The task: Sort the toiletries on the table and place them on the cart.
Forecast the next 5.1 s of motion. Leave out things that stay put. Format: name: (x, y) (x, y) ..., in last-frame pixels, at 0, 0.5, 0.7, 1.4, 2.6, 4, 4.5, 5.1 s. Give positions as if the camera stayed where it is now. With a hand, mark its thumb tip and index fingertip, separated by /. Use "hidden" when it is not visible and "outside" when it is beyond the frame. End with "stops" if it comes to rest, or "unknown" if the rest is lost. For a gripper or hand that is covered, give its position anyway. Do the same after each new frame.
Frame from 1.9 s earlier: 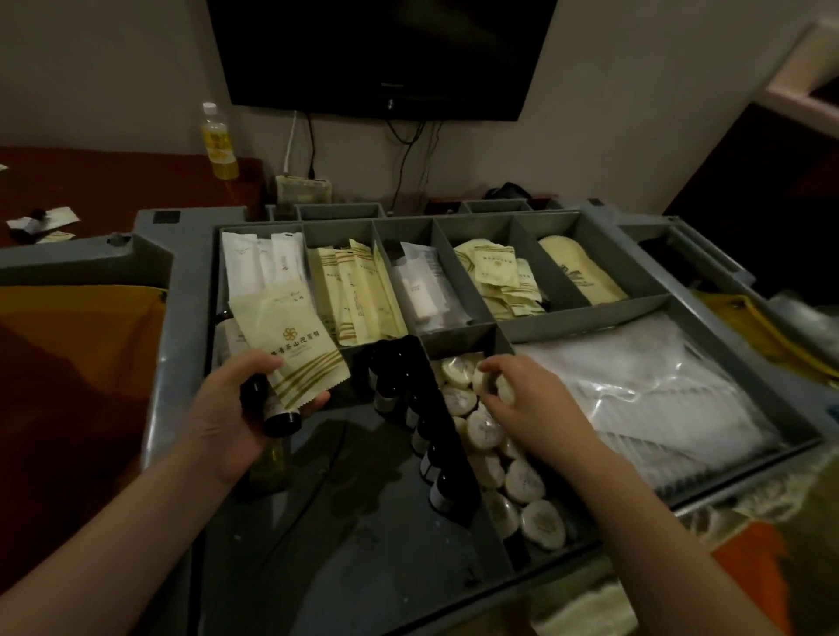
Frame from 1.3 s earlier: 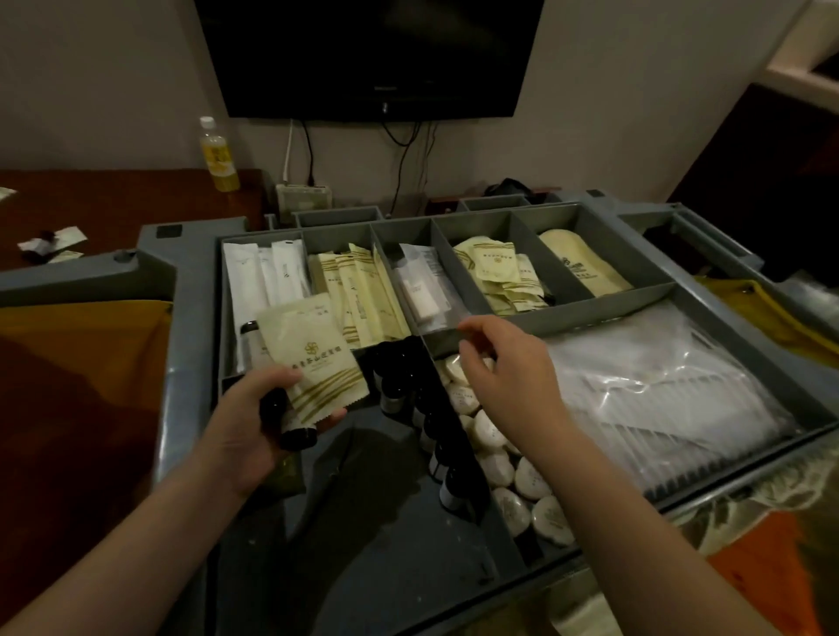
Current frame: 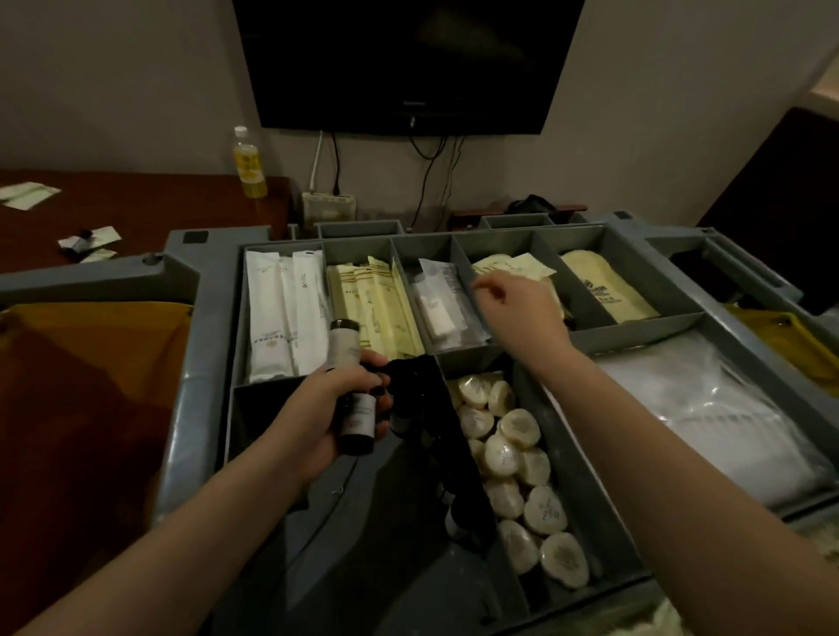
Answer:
small dark toiletry bottle: (343, 349) (325, 350) (326, 365) (421, 421) hidden hidden hidden hidden
small dark toiletry bottle: (358, 417) (341, 443) (349, 443) (317, 373) (371, 388) (410, 436) hidden hidden
left hand: (382, 383)/(389, 367) (364, 349)/(387, 351) (369, 349)/(402, 365) (319, 336)/(329, 321) (389, 401)/(370, 305) (394, 440)/(385, 366) (371, 412)/(382, 376) outside
right hand: (480, 289)/(469, 283) (298, 426)/(313, 315) (338, 396)/(332, 348) (390, 431)/(415, 401) (356, 376)/(365, 359) (394, 457)/(406, 401) (453, 434)/(454, 424) outside

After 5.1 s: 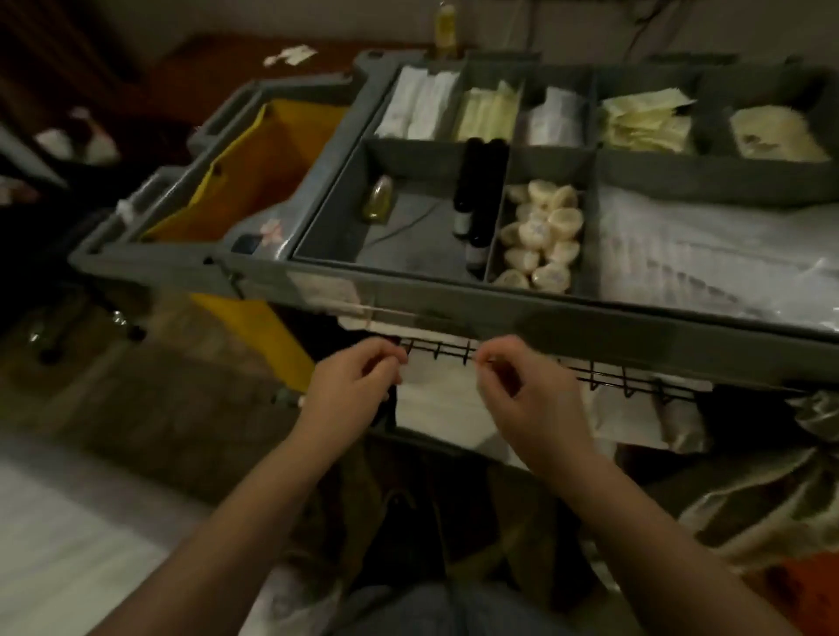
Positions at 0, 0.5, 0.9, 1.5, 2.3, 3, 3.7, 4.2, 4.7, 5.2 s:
long cream toiletry packet: (328, 102) (328, 102) (328, 102) (328, 102) (328, 102) (328, 102) (343, 98) (322, 92) (303, 71) (227, 43)
square cream sachet with gold stripes: (331, 86) (331, 86) (331, 86) (331, 86) (331, 86) (331, 86) (331, 86) (340, 90) (308, 69) (242, 41)
left hand: (393, 354)/(412, 362) (184, 612)/(200, 604) (71, 555)/(90, 556) outside (50, 178)/(54, 183) (169, 118)/(171, 122) (290, 80)/(296, 85) (329, 73)/(334, 85) (307, 61)/(309, 71) (239, 37)/(238, 37)
right hand: (475, 363)/(468, 361) (266, 459)/(267, 459) (121, 410)/(129, 413) outside (136, 214)/(135, 223) (228, 102)/(234, 104) (339, 95)/(349, 103) (321, 94)/(346, 90) (299, 65)/(309, 73) (287, 37)/(311, 45)

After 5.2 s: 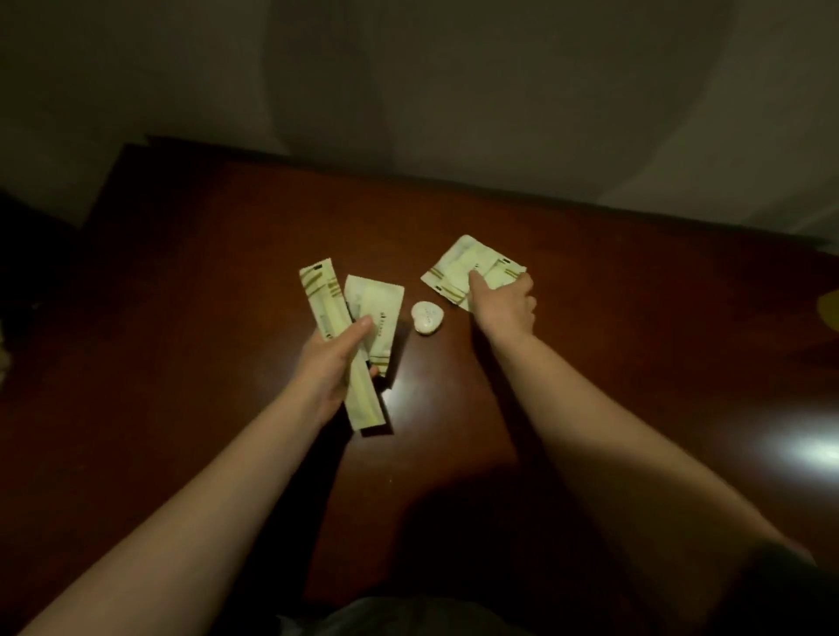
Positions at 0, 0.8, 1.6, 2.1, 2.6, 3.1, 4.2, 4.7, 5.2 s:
long cream toiletry packet: (341, 344) (298, 358) (356, 462) outside hidden hidden hidden hidden hidden
square cream sachet with gold stripes: (375, 321) (325, 338) (403, 442) hidden hidden hidden hidden hidden hidden
square cream sachet with gold stripes: (458, 269) (394, 340) (499, 415) hidden hidden hidden hidden hidden hidden
square cream sachet with gold stripes: (496, 273) (418, 313) (575, 436) hidden hidden hidden hidden hidden hidden
left hand: (374, 321)/(367, 314) (312, 322)/(317, 322) (392, 429)/(406, 410) outside unknown
right hand: (475, 270)/(526, 274) (412, 321)/(419, 301) (532, 429)/(539, 406) unknown

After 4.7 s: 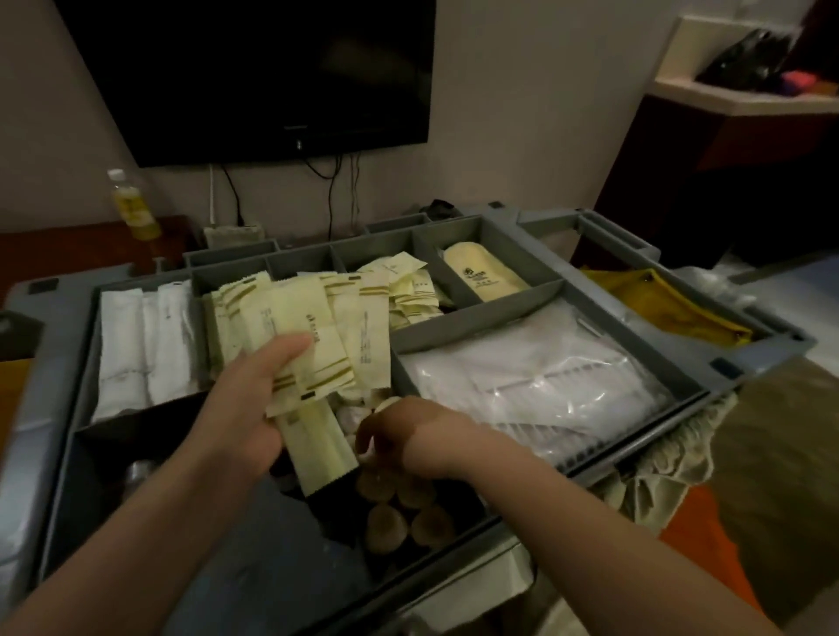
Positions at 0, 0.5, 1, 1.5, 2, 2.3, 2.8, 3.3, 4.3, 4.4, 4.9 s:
long cream toiletry packet: (302, 413) (356, 440) (291, 407) (261, 380) (272, 386) (278, 393) (261, 375) (254, 372) (260, 378) (260, 376) (252, 372)
square cream sachet with gold stripes: hidden hidden hidden hidden hidden hidden (262, 311) (253, 312) (361, 247) (410, 253) (395, 264)
square cream sachet with gold stripes: (299, 341) (334, 373) (276, 343) (249, 317) (257, 324) (261, 328) (335, 265) (387, 280) (383, 300) stops
square cream sachet with gold stripes: (361, 330) (399, 345) (335, 322) (399, 277) (401, 271) (386, 260) hidden hidden hidden hidden hidden
left hand: (313, 336)/(324, 327) (352, 360)/(343, 339) (292, 332)/(293, 313) (254, 309)/(250, 300) (266, 317)/(264, 309) (269, 321)/(270, 309) (254, 322)/(264, 312) (241, 319)/(251, 312) (252, 327)/(257, 316) (251, 325)/(258, 314) (244, 325)/(252, 310)
right hand: (377, 451)/(363, 444) (380, 427)/(369, 420) (361, 308)/(350, 304) (409, 280)/(414, 257) (395, 304)/(398, 300) (344, 277)/(336, 270) (355, 265)/(355, 242) (369, 298)/(369, 265) (369, 247)/(399, 213) (409, 248)/(438, 219) (388, 257)/(391, 238)

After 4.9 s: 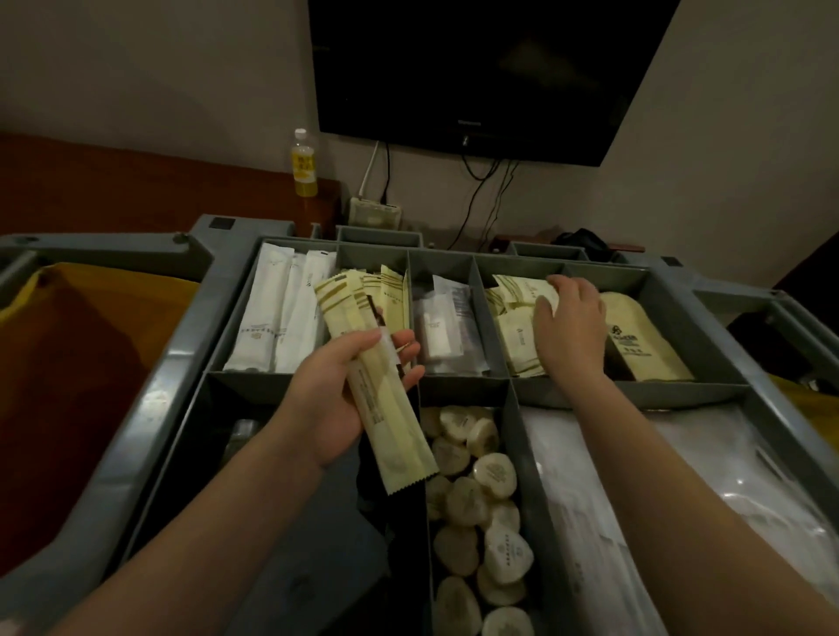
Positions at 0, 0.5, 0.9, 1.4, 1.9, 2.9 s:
long cream toiletry packet: (376, 382) (380, 386) (223, 393) (223, 425) (239, 435) (279, 430)
small dark toiletry bottle: (387, 341) (413, 339) (384, 399) (371, 515) (367, 529) hidden
square cream sachet with gold stripes: (551, 308) (560, 339) hidden hidden hidden hidden
left hand: (386, 333)/(394, 315) (399, 338)/(420, 325) (236, 344)/(256, 317) (234, 371)/(257, 353) (252, 379)/(276, 364) (242, 352)/(308, 334)
right hand: (542, 296)/(551, 275) (420, 294)/(405, 278) (405, 369)/(406, 356) (350, 509)/(366, 470) (347, 537)/(346, 476) (260, 423)/(272, 371)

